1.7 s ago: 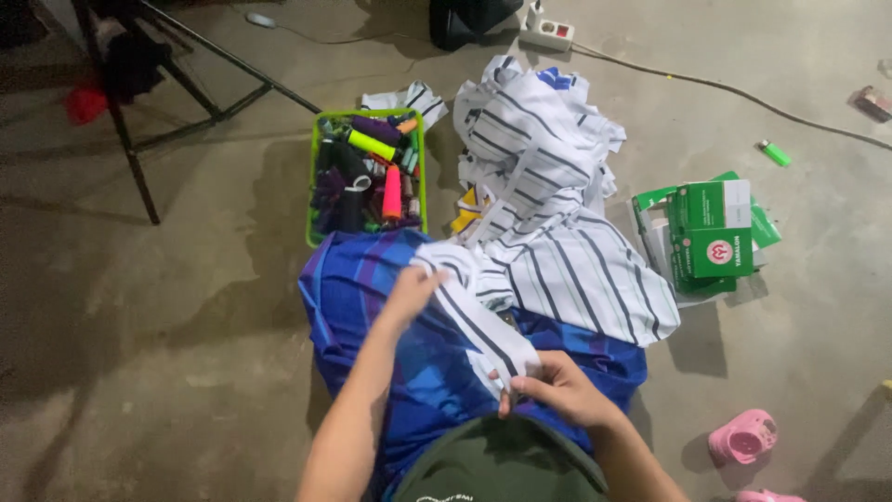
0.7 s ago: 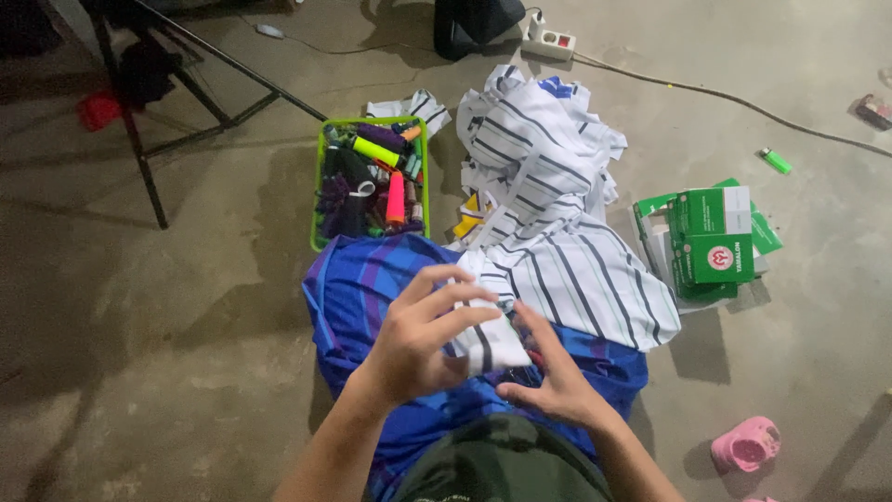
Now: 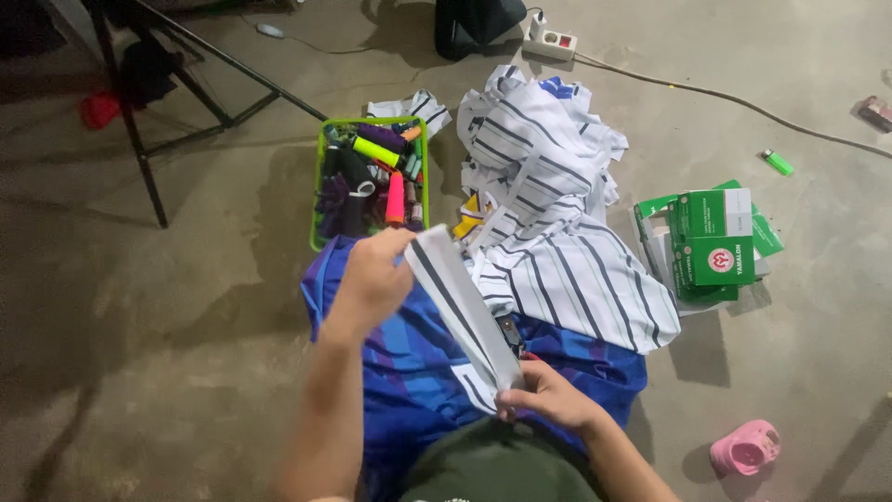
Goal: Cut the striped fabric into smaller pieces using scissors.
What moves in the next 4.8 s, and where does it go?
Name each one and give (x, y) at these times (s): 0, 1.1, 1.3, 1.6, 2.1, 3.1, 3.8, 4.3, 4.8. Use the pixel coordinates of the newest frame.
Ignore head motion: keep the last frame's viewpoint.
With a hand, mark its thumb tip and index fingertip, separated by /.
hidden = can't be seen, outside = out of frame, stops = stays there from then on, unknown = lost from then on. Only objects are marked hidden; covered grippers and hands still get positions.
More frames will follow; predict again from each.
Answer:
narrow striped fabric strip: (463, 310) (490, 348) (484, 365) (489, 378) (482, 292) (469, 116) stops
large black scissors: (513, 336) (513, 336) (513, 336) (513, 336) (513, 336) (513, 336) (518, 330) (586, 322) (570, 319)
left hand: (427, 242)/(426, 256) (488, 334)/(475, 305) (485, 335)/(482, 333) (469, 329)/(467, 320) (465, 307)/(472, 307) (529, 385)/(530, 341) (461, 292)/(461, 326) (461, 292)/(477, 301) (441, 299)/(456, 302)
right hand: (499, 396)/(491, 395) (493, 344)/(488, 327) (478, 375)/(476, 349) (490, 381)/(487, 375) (529, 266)/(536, 259) (490, 360)/(507, 377) (506, 351)/(518, 306) (565, 360)/(548, 308) (549, 318)/(542, 299)

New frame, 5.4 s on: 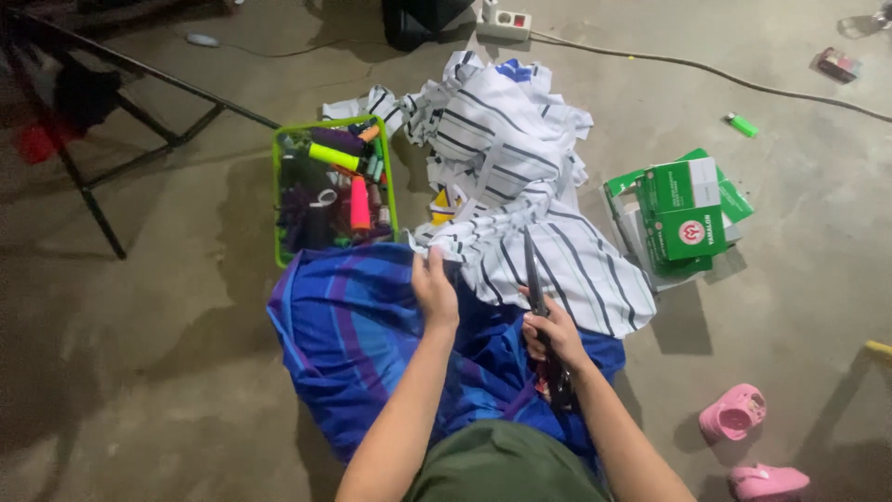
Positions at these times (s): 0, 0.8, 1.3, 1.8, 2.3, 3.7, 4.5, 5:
large white striped fabric: (551, 262) (537, 263) (519, 265) (510, 261) (518, 265) (493, 292) (491, 346) (483, 264)
large black scissors: (542, 318) (539, 315) (571, 315) (586, 317) (545, 341) (596, 332) (667, 361) (649, 199)
left hand: (433, 249)/(433, 243) (498, 311)/(481, 304) (400, 284)/(417, 288) (432, 294)/(433, 302) (464, 341)/(453, 339) (403, 332)/(406, 315) (381, 469)/(400, 449) (390, 236)/(397, 231)
right hand: (524, 315)/(518, 291) (525, 315)/(518, 293) (553, 327)/(576, 283) (573, 321)/(586, 314) (538, 351)/(551, 352) (578, 329)/(595, 330) (649, 371)/(653, 367) (621, 202)/(628, 207)

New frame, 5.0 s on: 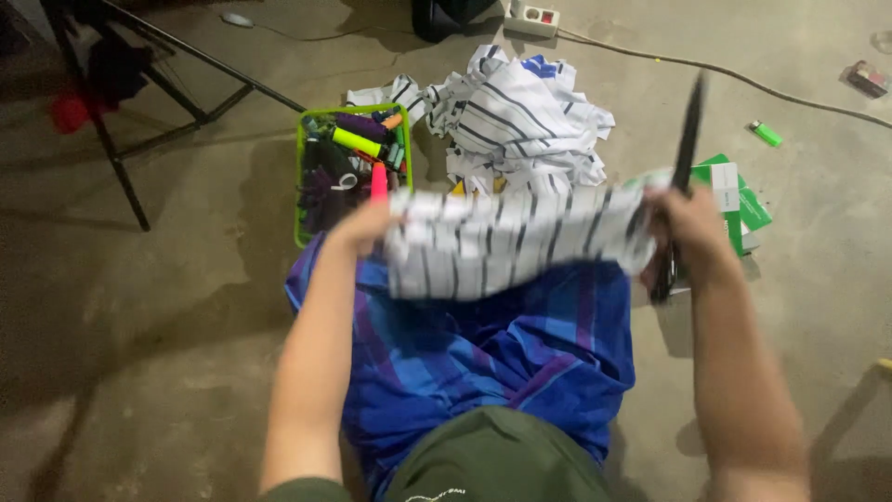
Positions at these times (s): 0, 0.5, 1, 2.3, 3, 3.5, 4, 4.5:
large white striped fabric: (513, 240) (564, 73) (528, 184) (522, 191) (523, 180) (516, 186) (515, 193) (521, 201)
large black scissors: (679, 188) (798, 139) (665, 241) (477, 329) (519, 337) (635, 255) (650, 226) (678, 242)
left hand: (414, 218)/(420, 214) (378, 100)/(351, 85) (473, 292)/(448, 276) (473, 288)/(483, 290) (451, 289)/(450, 269) (450, 318)/(451, 292) (436, 317)/(434, 282) (477, 330)/(470, 317)
right hand: (646, 196)/(653, 201) (771, 96)/(779, 103) (639, 239)/(669, 222) (503, 382)/(488, 347) (494, 361)/(510, 330) (602, 294)/(636, 282) (616, 270)/(643, 255) (636, 278)/(665, 269)

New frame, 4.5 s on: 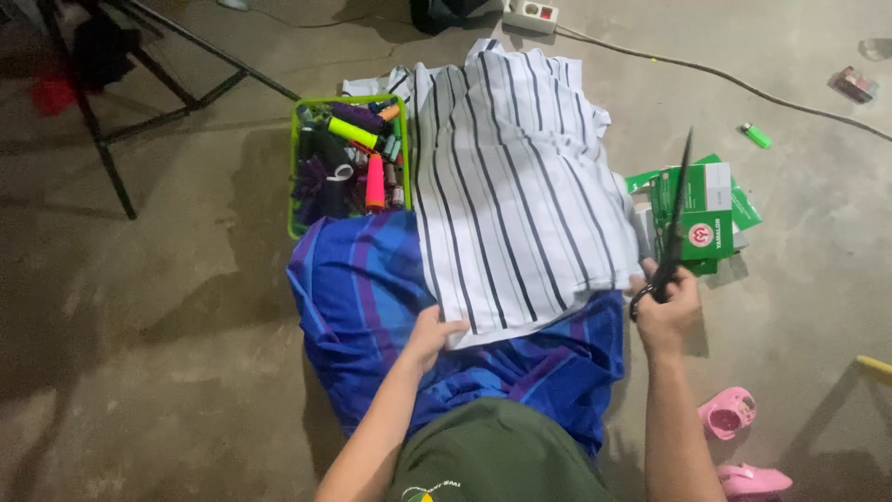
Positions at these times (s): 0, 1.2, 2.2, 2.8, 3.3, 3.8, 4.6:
large white striped fabric: (516, 195) (513, 164) stops
large black scissors: (672, 240) (516, 316) (491, 320) stops
left hand: (469, 324)/(462, 312) (458, 236)/(465, 206) (473, 261)/(470, 210) (470, 263)/(471, 211) (467, 250)/(471, 213) (476, 264)/(475, 211) (474, 263)/(471, 208)
right hand: (630, 275)/(658, 266) (532, 367)/(507, 335) (502, 379)/(490, 345) (492, 378)/(487, 351) (490, 380)/(488, 351) (493, 379)/(487, 347) (489, 378)/(481, 355)

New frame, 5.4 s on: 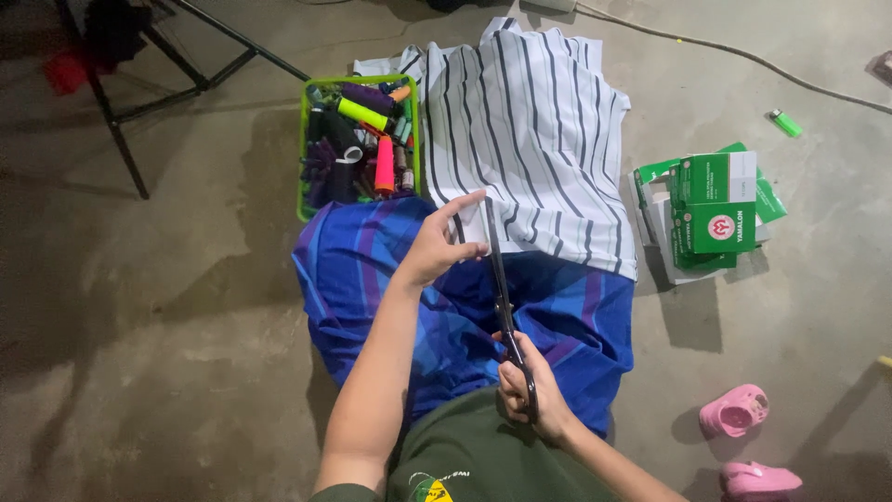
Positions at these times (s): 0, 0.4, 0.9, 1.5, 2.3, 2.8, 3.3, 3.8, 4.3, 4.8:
left hand: (487, 248)/(487, 194) (492, 254)/(489, 193) (491, 254)/(488, 192) (482, 228)/(487, 194) (488, 249)/(486, 191) (489, 250)/(485, 191) (482, 241)/(482, 192) (489, 251)/(485, 190) (476, 227)/(482, 194) (481, 242)/(480, 186)

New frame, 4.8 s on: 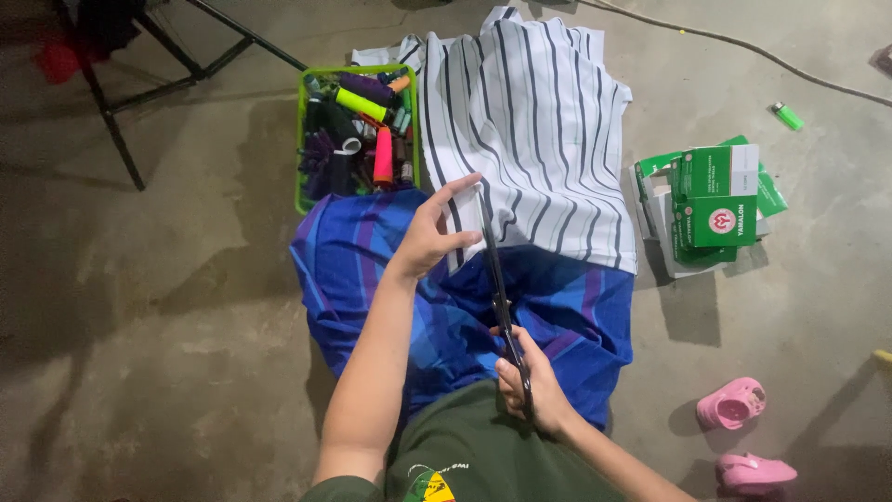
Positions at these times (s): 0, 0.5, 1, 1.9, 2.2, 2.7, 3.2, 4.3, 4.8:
left hand: (481, 235)/(480, 178) (490, 246)/(481, 173) (492, 249)/(481, 176) (492, 247)/(482, 174) (493, 252)/(484, 177) (471, 210)/(481, 187) (489, 245)/(476, 172) (495, 252)/(480, 180) (484, 228)/(481, 176)

